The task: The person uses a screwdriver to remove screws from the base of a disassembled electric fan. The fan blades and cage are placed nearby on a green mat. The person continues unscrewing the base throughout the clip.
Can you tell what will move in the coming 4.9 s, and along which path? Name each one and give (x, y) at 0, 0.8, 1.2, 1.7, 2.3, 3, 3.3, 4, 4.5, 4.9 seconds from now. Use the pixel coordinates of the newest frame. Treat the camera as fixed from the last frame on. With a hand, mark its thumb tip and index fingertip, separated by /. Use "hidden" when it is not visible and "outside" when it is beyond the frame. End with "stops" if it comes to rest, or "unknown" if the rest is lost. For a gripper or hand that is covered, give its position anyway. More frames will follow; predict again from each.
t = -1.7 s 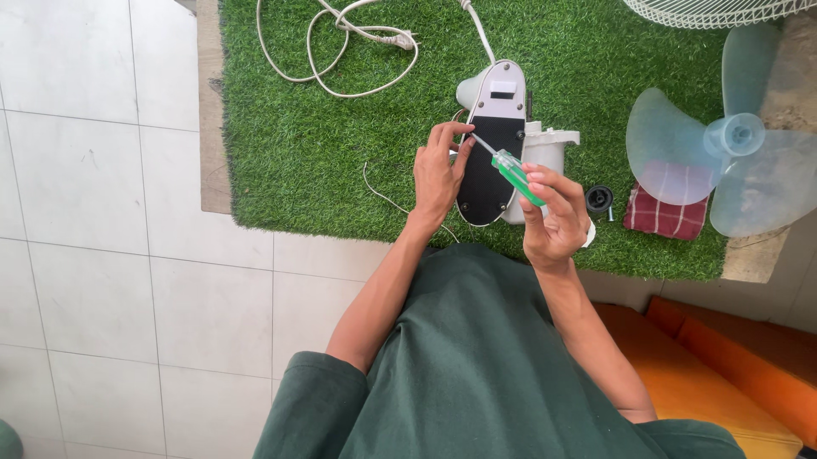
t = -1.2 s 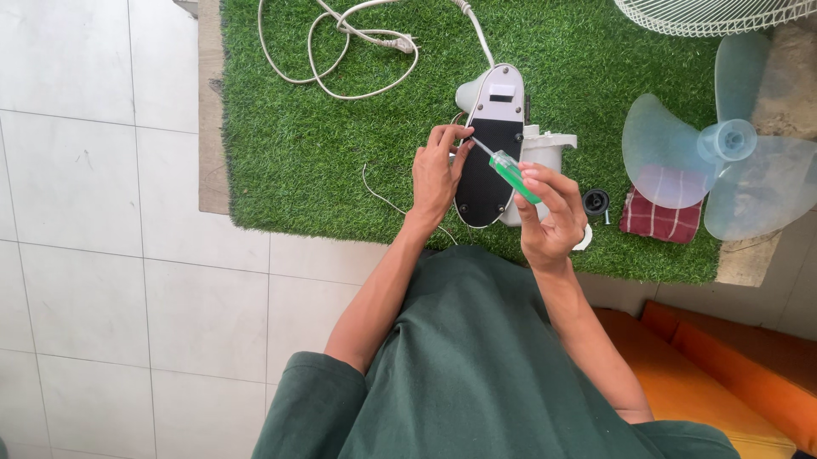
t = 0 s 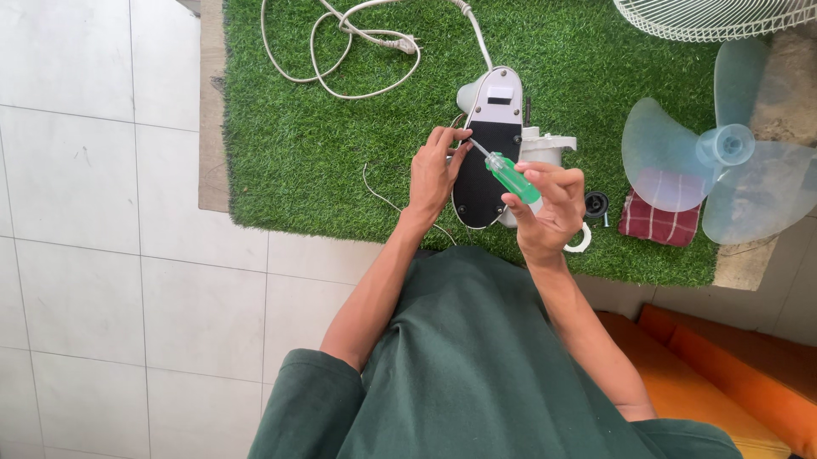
green-handled screwdriver: (506, 173) (499, 177) (507, 167) (507, 173) (503, 170) (489, 179) (499, 158) stops
right hand: (502, 198)/(528, 172) (501, 207)/(523, 183) (522, 194)/(529, 167) (490, 197)/(538, 145) (492, 187)/(536, 169) (481, 202)/(499, 176) (508, 178)/(523, 159) (500, 177)/(520, 151) (511, 185)/(523, 159) (509, 176)/(525, 159)

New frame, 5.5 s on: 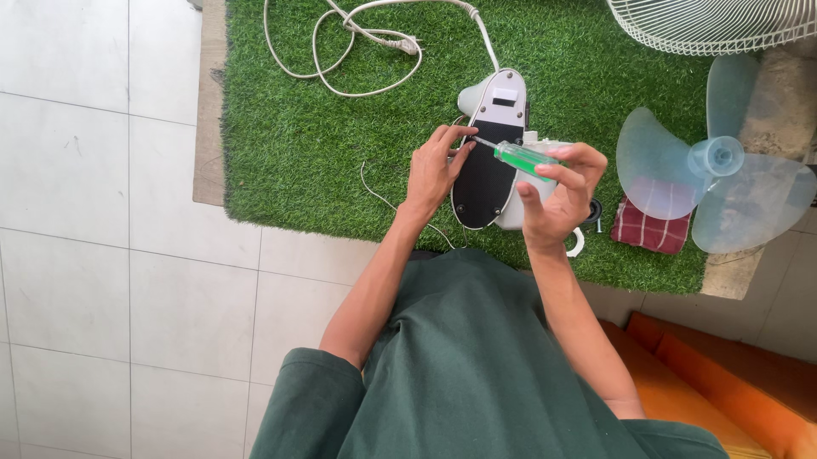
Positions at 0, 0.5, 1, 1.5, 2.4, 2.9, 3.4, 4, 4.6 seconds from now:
right hand: (517, 187)/(538, 171) (527, 179)/(559, 157) (513, 186)/(536, 165) (533, 175)/(533, 158) (518, 182)/(527, 163) (508, 183)/(524, 173) (531, 179)/(542, 160) (510, 190)/(537, 168) (527, 178)/(533, 164)

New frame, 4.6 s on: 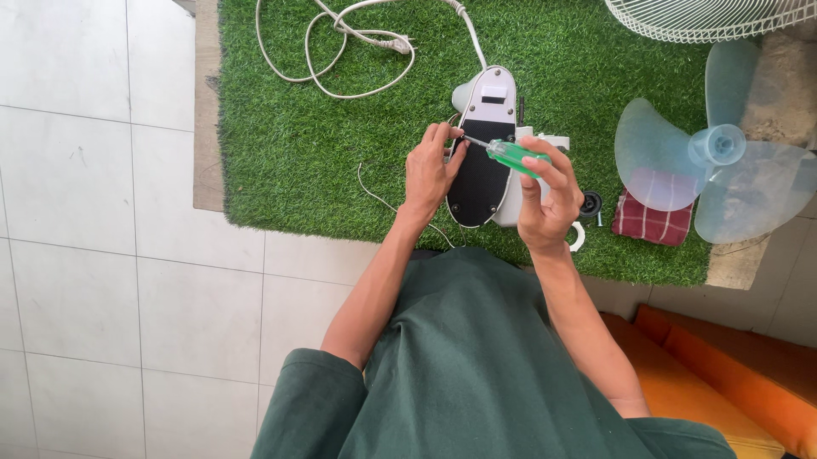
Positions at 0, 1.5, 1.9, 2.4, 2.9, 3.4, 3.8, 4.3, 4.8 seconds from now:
right hand: (521, 173)/(526, 159) (547, 173)/(541, 157) (514, 185)/(529, 178) (537, 180)/(542, 162) (513, 184)/(536, 168) (513, 179)/(526, 158) (535, 177)/(538, 146) (510, 185)/(525, 167) (539, 180)/(540, 163)

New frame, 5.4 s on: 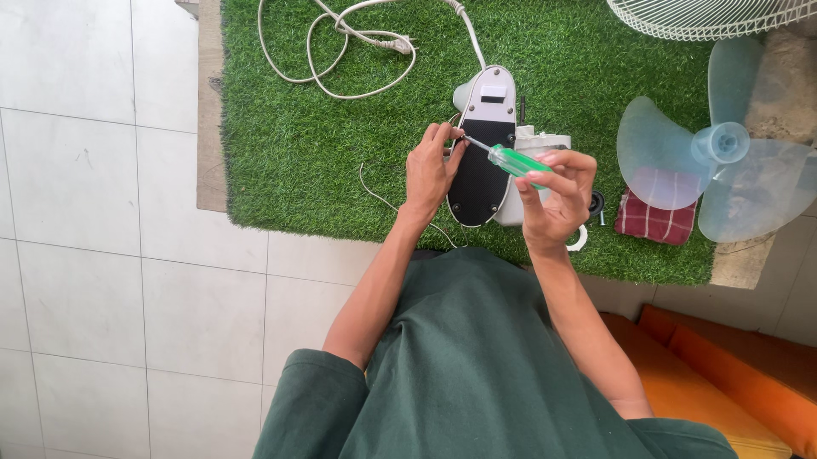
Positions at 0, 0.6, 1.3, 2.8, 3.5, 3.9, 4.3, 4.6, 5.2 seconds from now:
green-handled screwdriver: (507, 159) (513, 156) (563, 158) (561, 156) (558, 157) (557, 155) (549, 158) stops
left hand: (467, 143)/(457, 134) (467, 143)/(457, 134) (488, 142)/(487, 121) (508, 146)/(505, 136) stops
right hand: (514, 181)/(530, 173) (537, 178)/(540, 165) (589, 187)/(597, 173) (577, 182)/(582, 170) (575, 180)/(582, 170) (573, 177)/(581, 165) (549, 181)/(559, 176) (555, 180)/(573, 172) (574, 188)/(583, 173)

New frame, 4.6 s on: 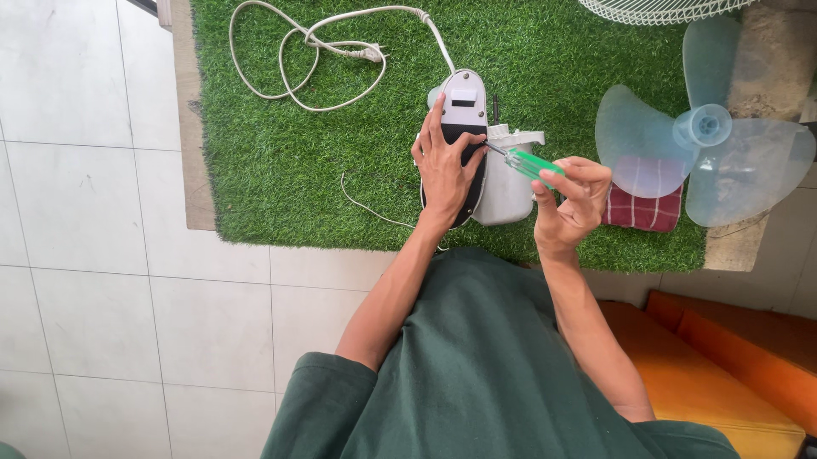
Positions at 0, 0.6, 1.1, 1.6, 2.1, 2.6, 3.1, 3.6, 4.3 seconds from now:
green-handled screwdriver: (525, 163) (523, 166) (518, 169) (519, 173) (516, 170) (515, 177) (521, 172) (520, 173) (528, 169)
right hand: (529, 183)/(545, 174) (545, 191)/(554, 175) (518, 191)/(533, 187) (528, 202)/(557, 182) (531, 194)/(528, 173) (510, 203)/(528, 188) (542, 203)/(539, 177) (522, 195)/(531, 183) (548, 198)/(552, 183)

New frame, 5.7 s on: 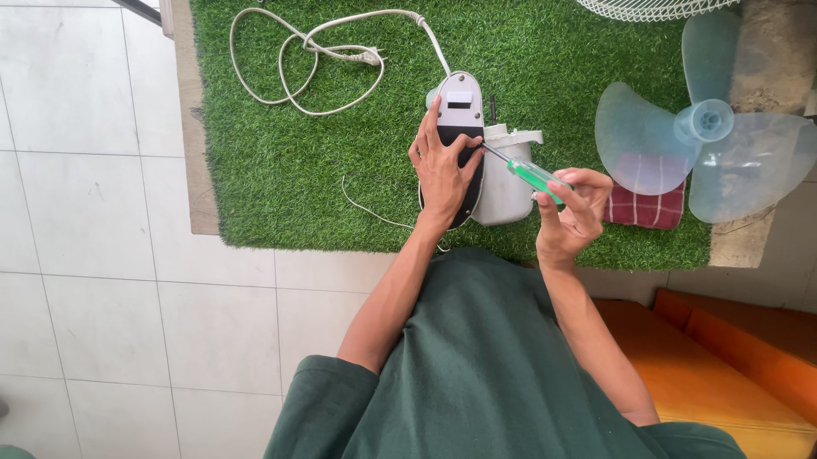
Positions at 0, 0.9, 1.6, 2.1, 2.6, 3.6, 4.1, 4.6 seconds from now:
right hand: (536, 197)/(548, 186) (518, 198)/(535, 191) (515, 200)/(530, 195) (539, 196)/(548, 184) (524, 197)/(545, 190) (532, 198)/(561, 185) (527, 199)/(548, 189) (533, 197)/(539, 177)

